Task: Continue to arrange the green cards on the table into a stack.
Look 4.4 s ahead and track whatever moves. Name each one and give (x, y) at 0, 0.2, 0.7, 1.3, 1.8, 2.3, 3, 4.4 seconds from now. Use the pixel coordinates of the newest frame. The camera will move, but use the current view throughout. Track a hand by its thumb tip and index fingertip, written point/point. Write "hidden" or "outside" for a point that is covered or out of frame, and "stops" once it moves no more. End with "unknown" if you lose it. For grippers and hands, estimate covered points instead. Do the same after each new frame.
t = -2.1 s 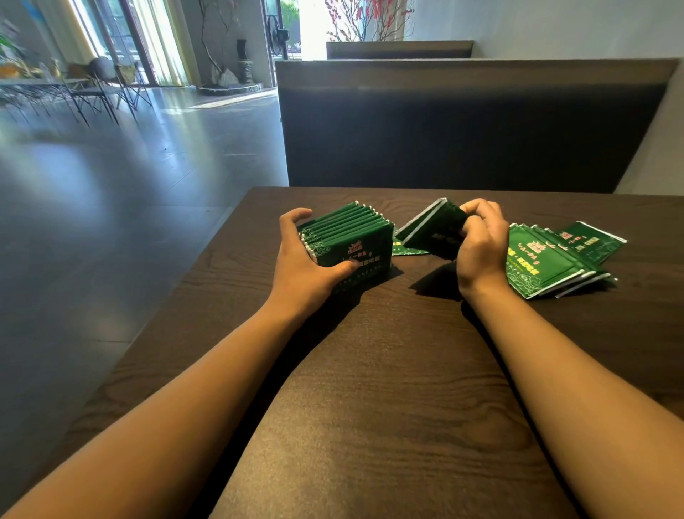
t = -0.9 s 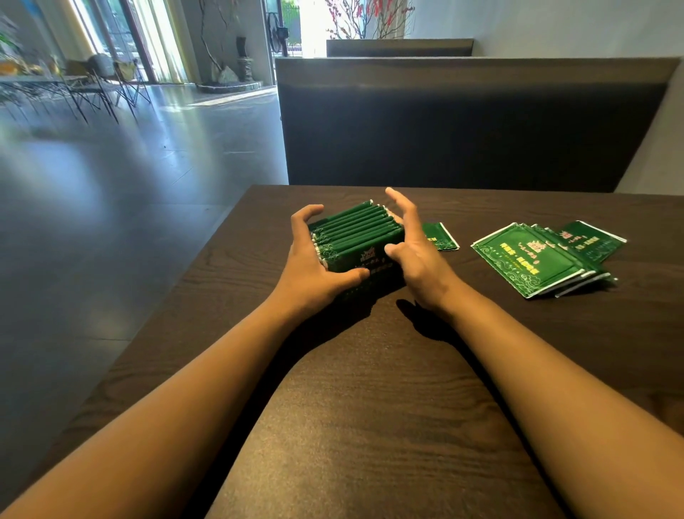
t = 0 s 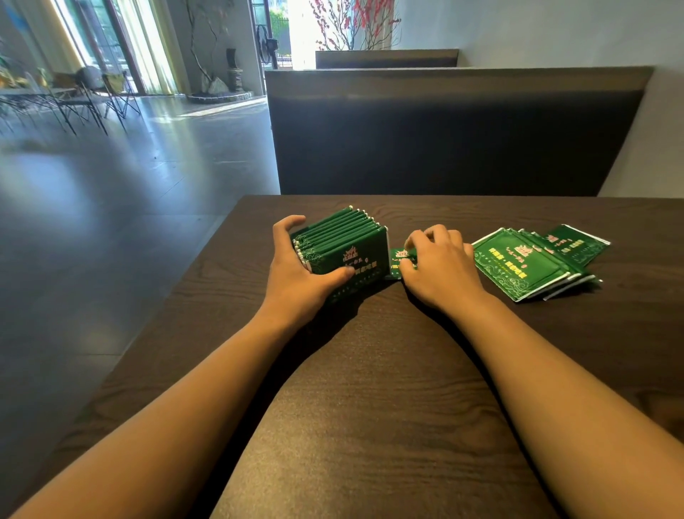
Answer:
stack of green cards: (344, 249) (344, 250) (345, 251) (346, 252) (342, 248) (355, 256) (373, 270) (436, 247)
green card: (406, 262) (405, 265) (408, 266) (435, 237) (381, 267) hidden hidden hidden
small bunch of green cards: (516, 263) (516, 263) (516, 263) (516, 263) (516, 263) (516, 263) (516, 263) (515, 239)
left hand: (349, 275)/(308, 217) (349, 275)/(308, 218) (350, 277)/(308, 218) (352, 280)/(311, 219) (366, 279)/(312, 215) (351, 286)/(318, 217) (364, 298)/(341, 222) (433, 270)/(404, 209)
right hand: (404, 257)/(408, 247) (405, 263)/(403, 239) (410, 261)/(421, 251) (466, 230)/(456, 228) (399, 242)/(400, 234) (395, 228)/(391, 209) (412, 209)/(381, 218) (495, 255)/(510, 204)

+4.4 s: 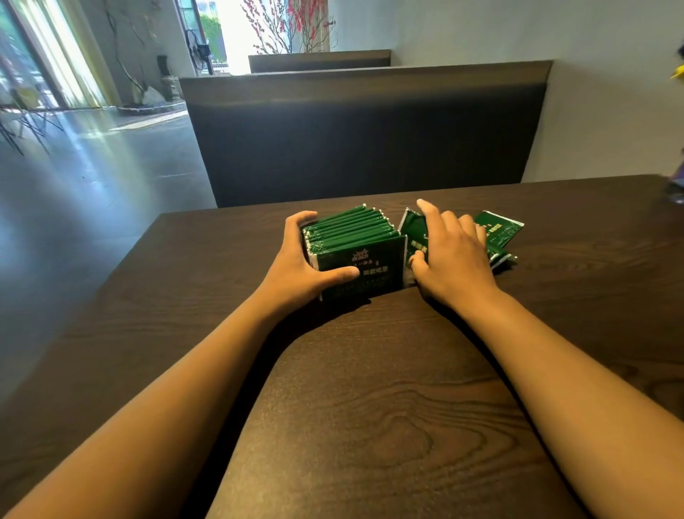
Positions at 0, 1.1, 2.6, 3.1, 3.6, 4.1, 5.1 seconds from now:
stack of green cards: (356, 249) (347, 240) (363, 253) (363, 253) (362, 254) (347, 246) (345, 240)
small bunch of green cards: (421, 234) (377, 263) hidden hidden hidden hidden hidden
small bunch of green cards: hidden (471, 250) (437, 241) (434, 240) (431, 230) (438, 218) (388, 259)
left hand: (354, 273)/(320, 213) (352, 258)/(321, 213) (356, 278)/(334, 217) (360, 279)/(335, 219) (355, 274)/(328, 218) (345, 267)/(315, 216) (350, 259)/(318, 213)
right hand: (416, 250)/(424, 198) (383, 252)/(376, 232) (425, 247)/(443, 213) (422, 261)/(433, 203) (416, 253)/(445, 185) (449, 219)/(454, 209) (393, 261)/(397, 209)

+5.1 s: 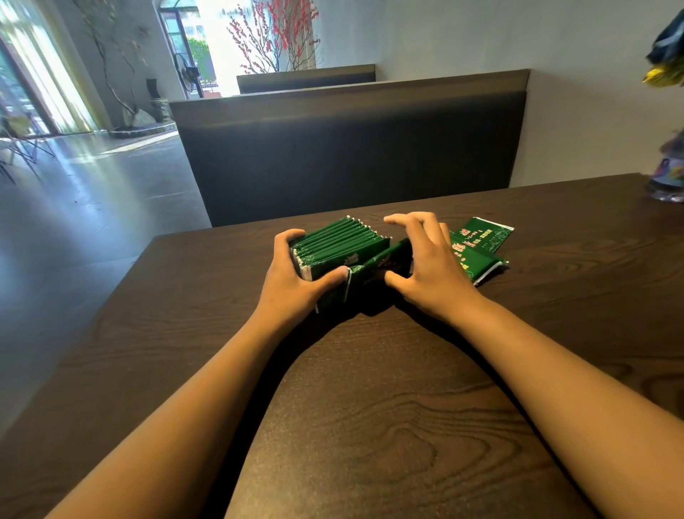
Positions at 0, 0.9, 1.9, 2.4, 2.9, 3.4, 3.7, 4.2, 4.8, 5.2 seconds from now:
stack of green cards: (338, 255) (348, 262) (353, 264) (354, 263) (350, 261) (338, 255) (335, 255) (344, 254) (352, 262) (353, 262)
small bunch of green cards: (470, 260) (470, 260) (431, 250) (430, 253) (426, 247) (420, 234) (378, 274) (363, 275) hidden hidden
small bunch of green cards: hidden hidden hidden hidden hidden hidden (463, 259) (463, 259) (463, 259) (433, 249)
left hand: (343, 273)/(309, 230) (347, 293)/(322, 231) (353, 293)/(320, 230) (350, 291)/(320, 229) (350, 290)/(316, 230) (342, 284)/(307, 228) (354, 287)/(310, 226) (351, 288)/(316, 228) (352, 294)/(322, 232) (355, 292)/(323, 232)
right hand: (386, 272)/(386, 222) (359, 285)/(369, 217) (415, 242)/(428, 211) (418, 267)/(441, 217) (407, 267)/(439, 205) (441, 226)/(432, 226) (391, 259)/(378, 249) (364, 273)/(380, 217) (374, 255)/(372, 219) (430, 252)/(438, 235)

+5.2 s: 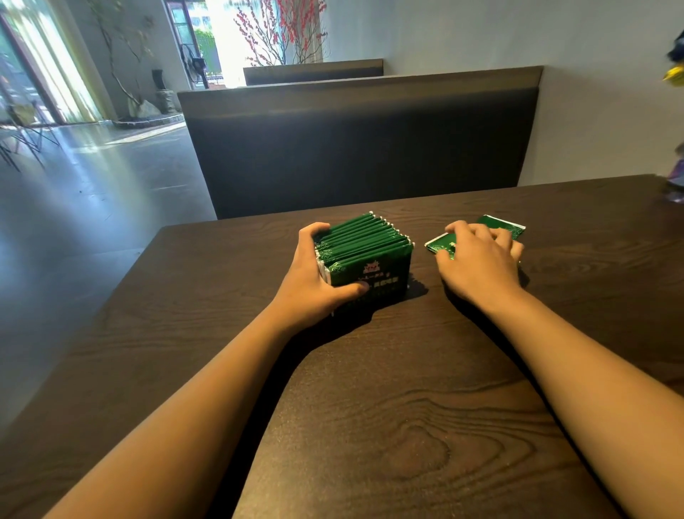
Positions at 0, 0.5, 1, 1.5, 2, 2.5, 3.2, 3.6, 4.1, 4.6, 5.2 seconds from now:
stack of green cards: (364, 258) (365, 258) (356, 254) (352, 253) (349, 248) (353, 249) (364, 257) (357, 255) (352, 251) stops
small bunch of green cards: (447, 246) (440, 252) (435, 243) (430, 242) (388, 271) (371, 271) hidden hidden hidden hidden hidden
green card: (500, 228) (500, 228) (500, 228) (500, 228) (500, 228) (500, 228) (500, 228) (491, 231) (428, 267) (429, 281) (431, 297)
left hand: (366, 288)/(334, 226) (366, 288)/(335, 227) (360, 282)/(323, 225) (359, 279)/(320, 223) (370, 281)/(321, 220) (364, 285)/(325, 220) (367, 291)/(334, 223) (363, 285)/(324, 219) (360, 278)/(318, 219) stops
right hand: (441, 250)/(449, 233) (422, 265)/(445, 236) (419, 265)/(451, 212) (452, 226)/(442, 233) (394, 262)/(393, 242) (367, 266)/(378, 237) (375, 281)/(391, 212) (446, 257)/(470, 247) (425, 251)/(418, 247) (426, 274)/(417, 237) (429, 275)/(421, 258)

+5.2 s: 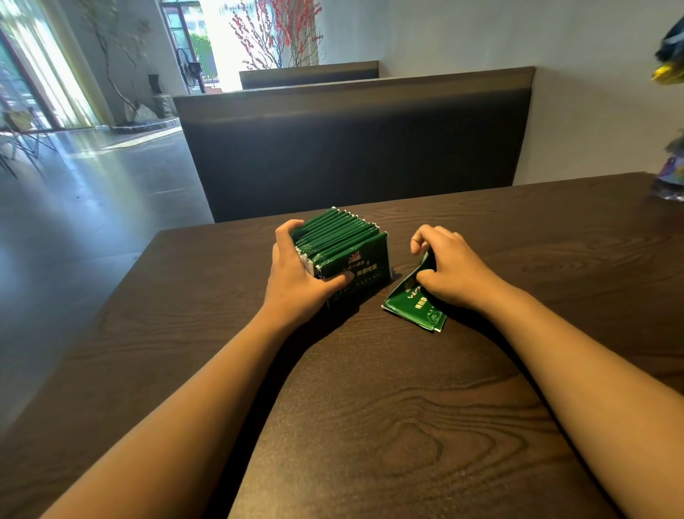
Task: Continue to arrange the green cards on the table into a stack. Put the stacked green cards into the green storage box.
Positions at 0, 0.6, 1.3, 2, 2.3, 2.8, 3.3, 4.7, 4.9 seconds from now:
stack of green cards: (342, 255) (351, 251) (361, 262) (368, 284) (369, 281) (370, 280) (371, 279) outside hidden
green card: (419, 295) (387, 282) (370, 284) hidden hidden hidden hidden hidden hidden
left hand: (352, 277)/(309, 222) (368, 280)/(323, 223) (356, 282)/(326, 225) (347, 317)/(345, 235) (343, 310)/(335, 229) (341, 320)/(320, 225) (342, 315)/(335, 234) unknown
right hand: (422, 274)/(414, 257) (401, 262)/(401, 251) (382, 274)/(402, 212) (394, 317)/(390, 217) (393, 308)/(390, 215) (394, 311)/(398, 211) (388, 321)/(393, 216) outside unknown

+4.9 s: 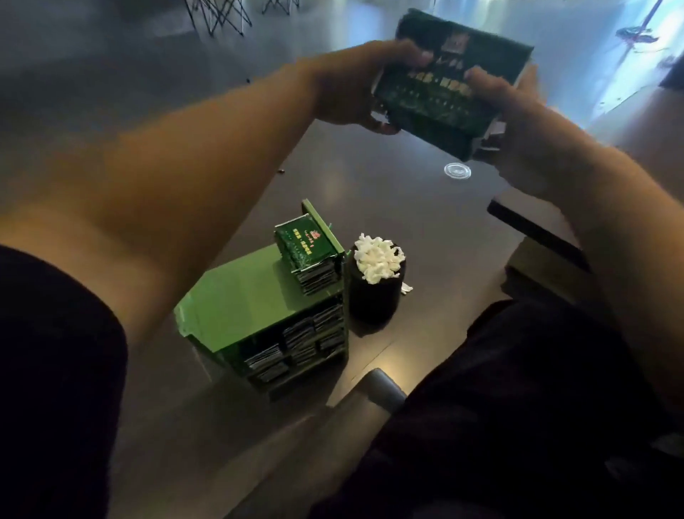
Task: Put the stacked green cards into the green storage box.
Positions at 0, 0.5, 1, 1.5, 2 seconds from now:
stack of green cards: (452, 83) (232, 198) (240, 254) (252, 264) (258, 262)
left hand: (425, 76)/(422, 80) (221, 184)/(232, 192) (237, 242)/(243, 245) (250, 249)/(257, 246) (254, 246)/(259, 243)
right hand: (461, 83)/(479, 68) (225, 201)/(248, 217) (227, 260)/(238, 276) (236, 263)/(255, 285) (247, 265)/(265, 287)

